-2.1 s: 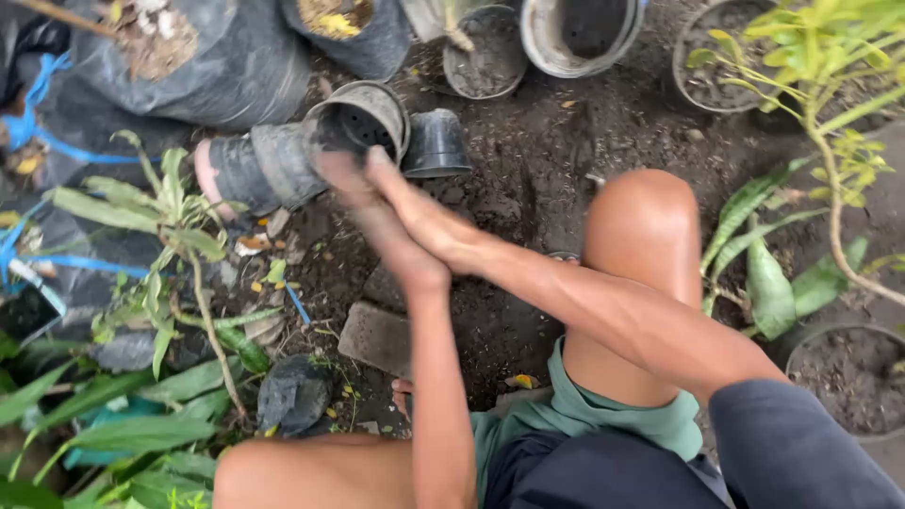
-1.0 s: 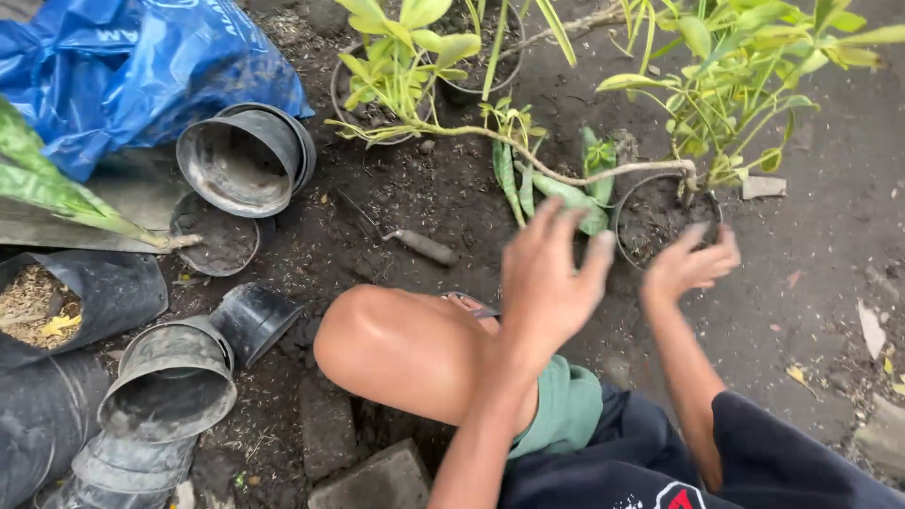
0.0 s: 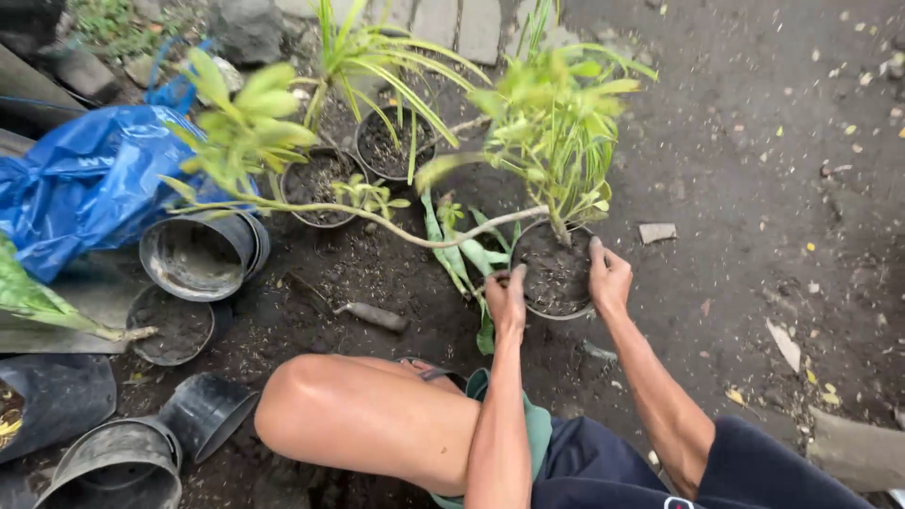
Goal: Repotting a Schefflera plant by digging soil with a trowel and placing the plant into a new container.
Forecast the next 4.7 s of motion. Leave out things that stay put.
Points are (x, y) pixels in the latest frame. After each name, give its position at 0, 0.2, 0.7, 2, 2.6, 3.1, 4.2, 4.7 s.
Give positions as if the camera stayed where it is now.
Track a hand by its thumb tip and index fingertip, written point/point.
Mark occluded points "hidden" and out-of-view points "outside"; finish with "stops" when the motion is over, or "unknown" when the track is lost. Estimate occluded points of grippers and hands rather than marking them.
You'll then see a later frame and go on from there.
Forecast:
Schefflera plant with a long curved branch: (549, 170) (430, 153) outside outside stops
round dark plastic pot with soil: (556, 269) (498, 254) (66, 413) outside outside outside outside outside
muddy metal trowel: (342, 308) (342, 308) hidden hidden hidden (271, 412) outside outside
left hand: (521, 268)/(509, 273) (467, 269)/(448, 272) outside/(21, 493) outside outside outside outside outside
right hand: (595, 245)/(586, 259) (542, 222)/(533, 233) (118, 309)/(138, 309) outside (325, 344)/(326, 319) (260, 450)/(269, 444) outside outside

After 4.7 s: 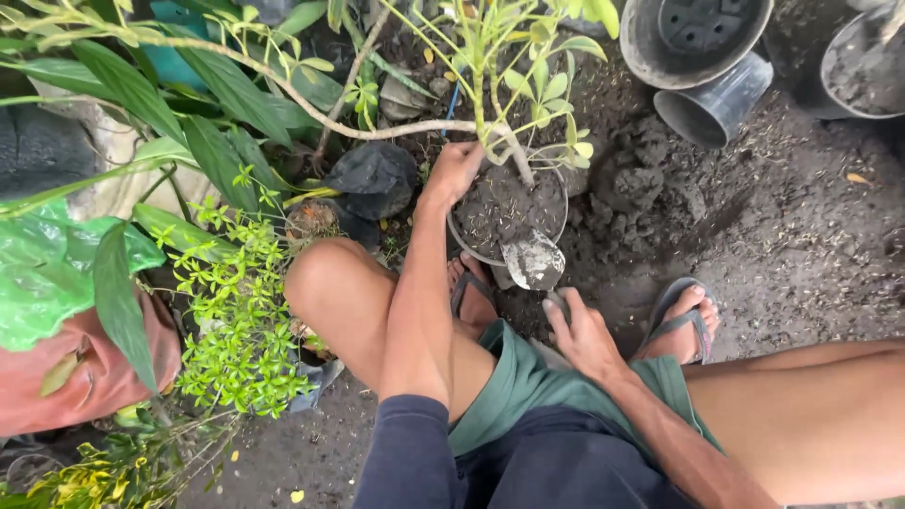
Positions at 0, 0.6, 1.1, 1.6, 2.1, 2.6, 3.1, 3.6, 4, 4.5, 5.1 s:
round dark plastic pot with soil: (509, 209) (505, 212) (503, 214) (498, 217) (492, 219) (488, 226) (509, 212) stops
muddy metal trowel: (547, 287) (545, 289) (552, 287) (564, 281) (572, 275) (583, 271) (719, 249) outside (822, 192) stops
left hand: (480, 146)/(489, 171) (483, 148)/(485, 170) (485, 146)/(487, 169) (485, 149)/(486, 171) (484, 148)/(474, 182) (473, 149)/(480, 160) (515, 228)/(506, 180) (568, 229)/(548, 198) (473, 224)/(458, 193) (461, 193)/(447, 168) (489, 230)/(464, 171)
right hand: (543, 307)/(551, 303) (550, 304)/(542, 318) (555, 305)/(543, 319) (565, 296)/(554, 313) (577, 287)/(564, 300) (602, 269)/(580, 293) (732, 258)/(694, 286) outside/(859, 200) (803, 223)/(766, 231) stops

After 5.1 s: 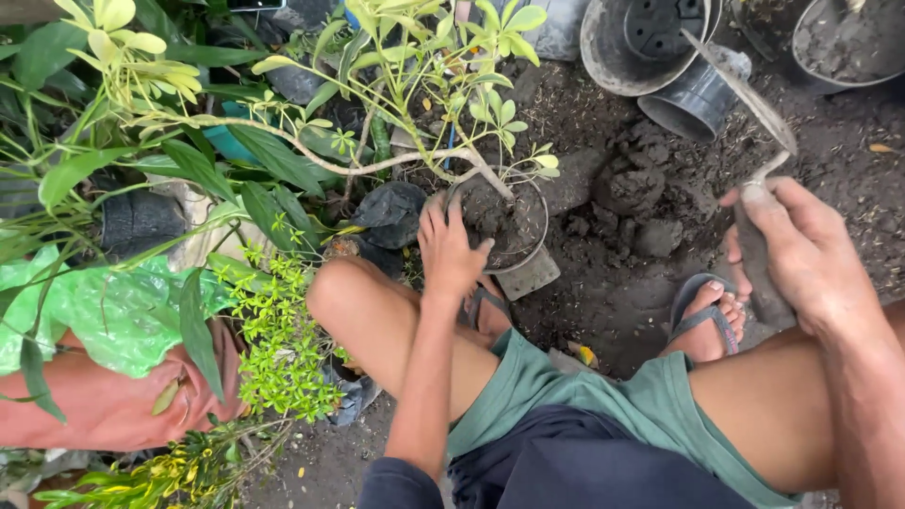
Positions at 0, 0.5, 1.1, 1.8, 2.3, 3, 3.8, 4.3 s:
muddy metal trowel: (771, 163) (762, 169) (746, 177) (727, 176) (567, 262) (557, 266) (539, 264) (547, 267)
small clump of dark soil: (478, 209) hidden hidden (565, 227) hidden hidden hidden hidden
left hand: (490, 242)/(460, 192) (495, 224)/(484, 183) (472, 214)/(475, 185) (564, 267)/(549, 211) (453, 182)/(444, 190) (452, 181)/(461, 180) stops
right hand: (751, 191)/(726, 202) (745, 201)/(720, 208) (724, 215)/(711, 225) (708, 215)/(703, 218) (603, 283)/(616, 261) (572, 288)/(589, 279) (542, 284)/(546, 302) (553, 285)/(553, 302)

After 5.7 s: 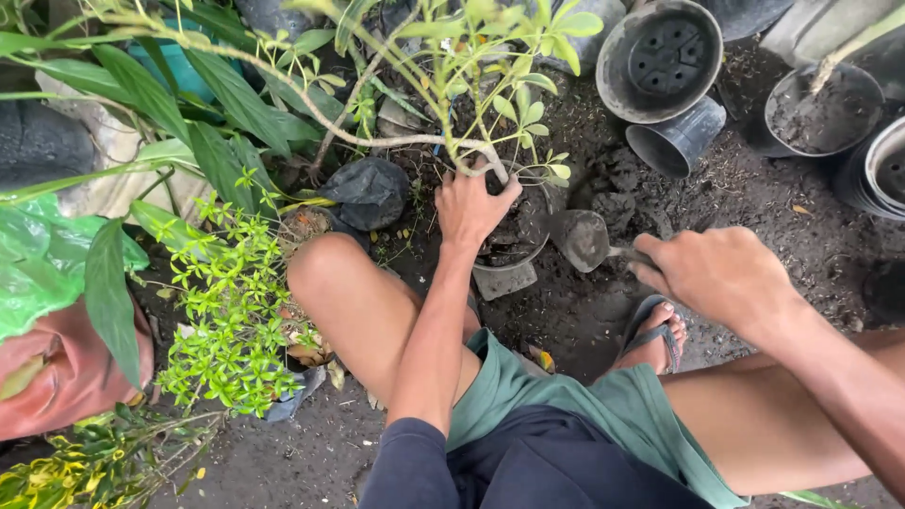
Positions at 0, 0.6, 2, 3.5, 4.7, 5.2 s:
Schefflera plant with a long curved branch: (450, 127) (378, 163) (394, 143) (414, 137) (526, 87) (488, 105)
round dark plastic pot with soil: (509, 222) (509, 222) (509, 222) (509, 222) (501, 213) (489, 206)
muddy metal trowel: (608, 250) (619, 249) (620, 263) (617, 229) stops
left hand: (513, 182)/(493, 174) (491, 193)/(488, 148) (495, 179)/(513, 184) (503, 158)/(497, 128) (446, 211)/(445, 194) (441, 194)/(438, 184)
right hand: (647, 269)/(663, 248) (657, 269)/(658, 240) (631, 287)/(640, 282) (532, 215)/(558, 188) (518, 171)/(534, 184) (507, 173)/(524, 196)

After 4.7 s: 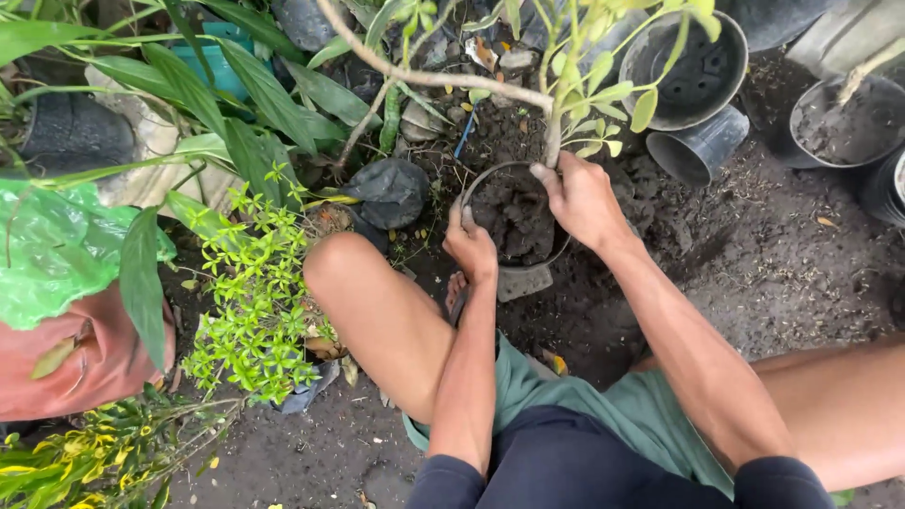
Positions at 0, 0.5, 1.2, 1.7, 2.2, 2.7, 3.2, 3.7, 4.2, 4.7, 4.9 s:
Schefflera plant with a long curved branch: (549, 88) (523, 102) (659, 56) (833, 67) outside outside (888, 89) (380, 42) (344, 94) stops
left hand: (462, 212)/(461, 196) (457, 196)/(454, 187) (453, 210)/(451, 189) (463, 222)/(456, 187) (514, 194)/(510, 171) (659, 263)/(660, 254) (699, 190)/(689, 133) (375, 135)/(369, 121) (490, 152)/(494, 120) (489, 204)/(502, 186) (490, 200)/(504, 182)
right hand: (537, 171)/(552, 184) (528, 172)/(544, 194) (610, 125)/(613, 137) unknown

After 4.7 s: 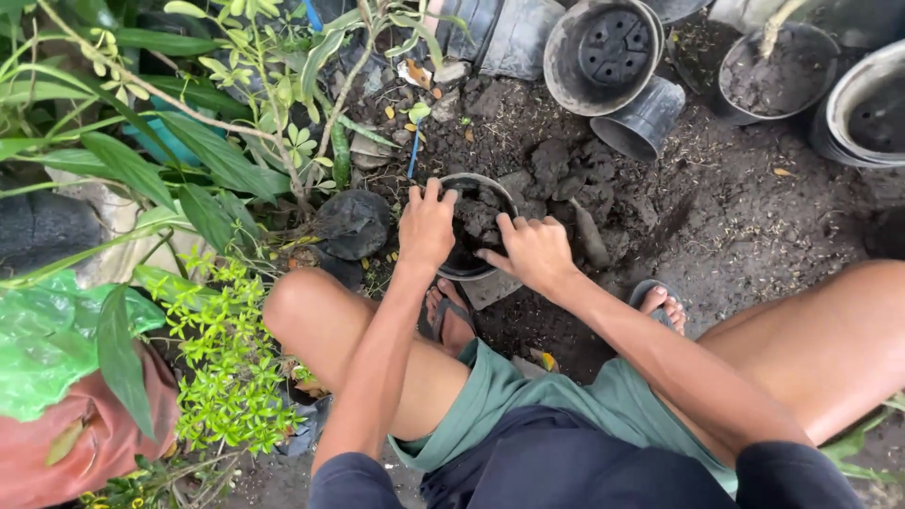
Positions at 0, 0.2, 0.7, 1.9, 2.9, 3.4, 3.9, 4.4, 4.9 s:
large clump of dark soil: (478, 219) (475, 214) (520, 195) hidden hidden hidden hidden hidden hidden
rounded clump of dark soil: hidden hidden hidden (489, 230) (595, 206) hidden hidden hidden hidden
left hand: (438, 220)/(447, 201) (438, 216)/(448, 196) (498, 207)/(503, 176) (494, 220)/(464, 214) (586, 165)/(589, 178) (524, 170)/(537, 170) (551, 164)/(541, 156) (471, 188)/(456, 170) (453, 193)/(444, 193)
right hand: (492, 247)/(508, 222) (499, 245)/(506, 227) (685, 222)/(663, 166) (613, 227)/(610, 199) (597, 215)/(605, 183) (612, 236)/(606, 193) (609, 228)/(619, 217) (610, 222)/(627, 197) (585, 241)/(609, 237)

